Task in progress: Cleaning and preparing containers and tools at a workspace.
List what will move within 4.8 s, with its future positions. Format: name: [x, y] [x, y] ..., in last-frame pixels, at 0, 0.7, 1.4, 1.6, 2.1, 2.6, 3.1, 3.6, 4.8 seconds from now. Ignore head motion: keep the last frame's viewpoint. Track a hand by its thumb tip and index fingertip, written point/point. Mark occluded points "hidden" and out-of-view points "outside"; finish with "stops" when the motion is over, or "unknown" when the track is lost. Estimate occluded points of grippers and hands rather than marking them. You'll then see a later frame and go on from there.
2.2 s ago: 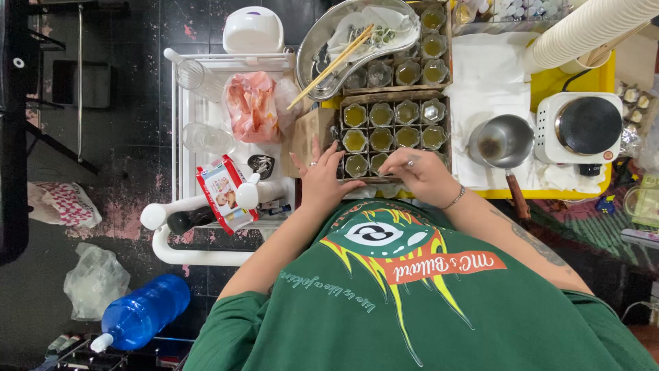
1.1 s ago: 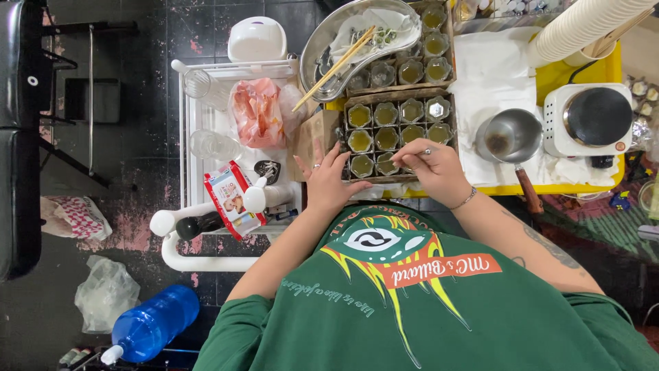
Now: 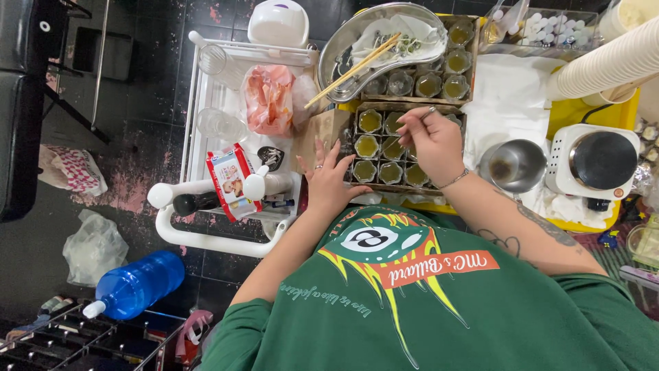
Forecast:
thin metal stirring rod: [412, 125] [414, 129] [421, 128] [422, 128] [405, 137] [391, 141] [386, 148] [389, 141] [398, 130]
right hand: [409, 119]/[403, 123] [407, 126]/[401, 129] [432, 111]/[424, 116] [437, 110]/[429, 115] [401, 128]/[395, 131] [386, 138]/[383, 138] [380, 149]/[376, 150] [387, 139]/[382, 140] [395, 130]/[390, 134]

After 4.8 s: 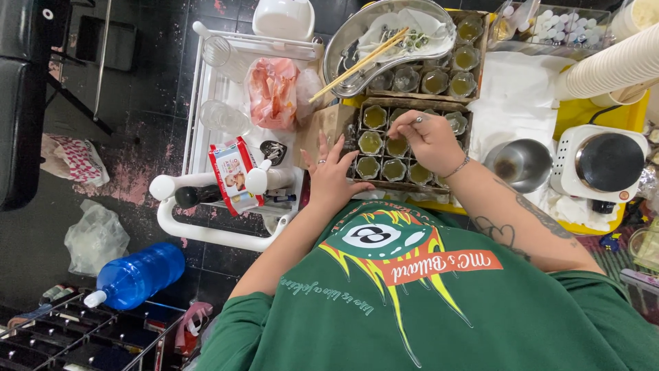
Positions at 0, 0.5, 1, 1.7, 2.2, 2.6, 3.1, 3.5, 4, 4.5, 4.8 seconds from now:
thin metal stirring rod: [404, 128] [397, 136] [399, 131] [394, 138] [388, 144] [385, 143] [385, 137] [386, 136] [384, 140] [373, 144] [377, 136]
right hand: [400, 127]/[395, 132] [395, 138]/[387, 140] [398, 132]/[394, 135] [392, 139]/[388, 139] [385, 145]/[380, 145] [384, 145]/[377, 145] [385, 141]/[378, 139] [387, 141]/[378, 138] [384, 149]/[376, 147] [375, 149]/[366, 148] [377, 144]/[370, 142]

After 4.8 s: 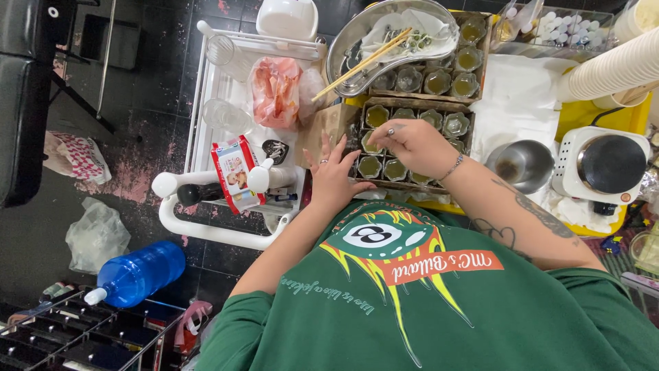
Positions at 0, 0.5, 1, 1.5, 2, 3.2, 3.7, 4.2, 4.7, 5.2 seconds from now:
thin metal stirring rod: [380, 137] [381, 136] [375, 138] [377, 143] [397, 136] [399, 139] [402, 137] [397, 140] [395, 144] [408, 134]
left hand: [373, 189]/[358, 153] [374, 191]/[352, 142] [374, 192]/[362, 137] [374, 192]/[360, 140] [375, 191]/[359, 140] stops
right hand: [380, 144]/[373, 143] [381, 139]/[373, 138] [374, 142]/[366, 138] [377, 151]/[369, 147] [396, 136]/[387, 136] [396, 142]/[389, 141] [399, 138]/[391, 137] [394, 146]/[385, 141] [392, 150]/[384, 146] [406, 135]/[397, 134]

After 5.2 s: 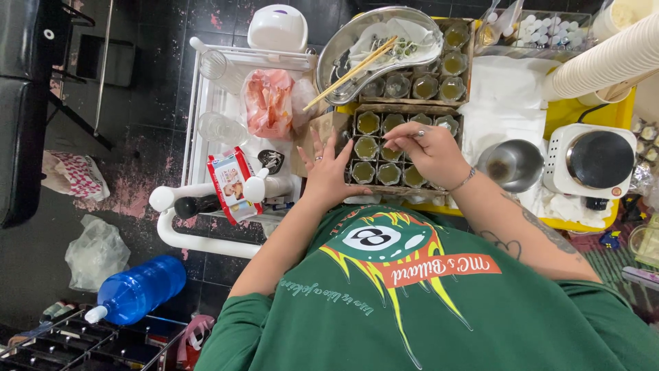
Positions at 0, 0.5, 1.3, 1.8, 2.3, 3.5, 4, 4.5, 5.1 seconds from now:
thin metal stirring rod: [401, 138] [419, 116] [389, 118] [395, 115] [398, 113] [411, 110] [403, 116] [404, 116] [396, 117]
left hand: [369, 196]/[350, 140] [370, 183]/[353, 119] stops
right hand: [399, 139]/[390, 138] [417, 111]/[406, 115] [386, 122]/[380, 122] [397, 117]/[384, 117] [399, 116]/[389, 119] [409, 114]/[399, 114] [399, 121]/[391, 122] [401, 123]/[393, 122] [395, 122]/[386, 121]

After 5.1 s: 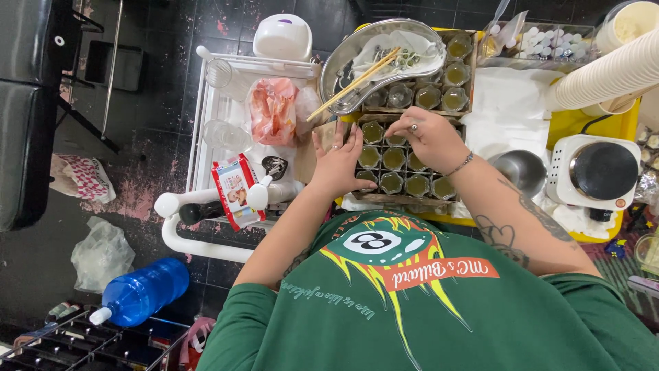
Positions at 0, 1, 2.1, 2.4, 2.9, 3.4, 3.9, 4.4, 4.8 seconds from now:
thin metal stirring rod: [399, 130] [387, 130] [388, 134] [387, 139] [382, 142] [388, 137] [397, 130] [398, 126] [402, 123]
left hand: [372, 190]/[357, 130] [373, 189]/[358, 129] [373, 189]/[357, 129] [372, 189]/[358, 130] [372, 189]/[357, 130] [373, 188]/[358, 131] [379, 178]/[359, 129] stops
right hand: [398, 134]/[389, 133] [385, 136]/[380, 137] [389, 141]/[381, 144] [395, 146]/[380, 147] [386, 150]/[374, 150] [389, 142]/[380, 142] [400, 140]/[388, 138] [399, 134]/[392, 135] [402, 127]/[393, 127]

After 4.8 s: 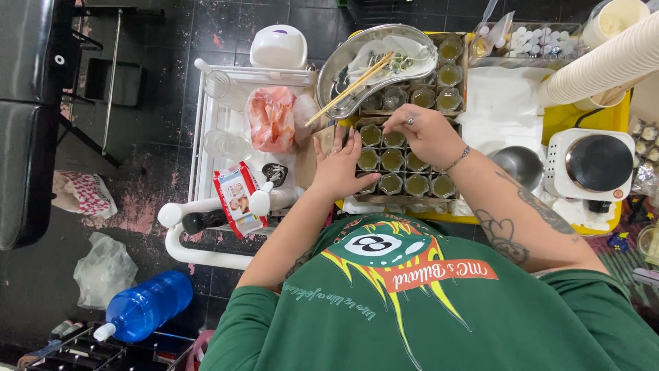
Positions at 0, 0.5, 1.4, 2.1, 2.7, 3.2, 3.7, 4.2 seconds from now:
thin metal stirring rod: [396, 125] [392, 129] [392, 134] [415, 146] [421, 139] [465, 139] [535, 187] [537, 182]
left hand: [377, 179]/[355, 132] [376, 178]/[355, 132] [374, 184]/[354, 132] [373, 177]/[354, 131] [373, 182]/[354, 131] [374, 179]/[355, 130] [375, 168]/[347, 130] [426, 179]/[391, 142]
right hand: [397, 128]/[388, 129] [391, 136]/[386, 137] [393, 136]/[384, 133] [411, 150]/[402, 146] [428, 139]/[421, 135] [481, 139]/[481, 130] [547, 219]/[543, 209] [551, 222]/[534, 213]

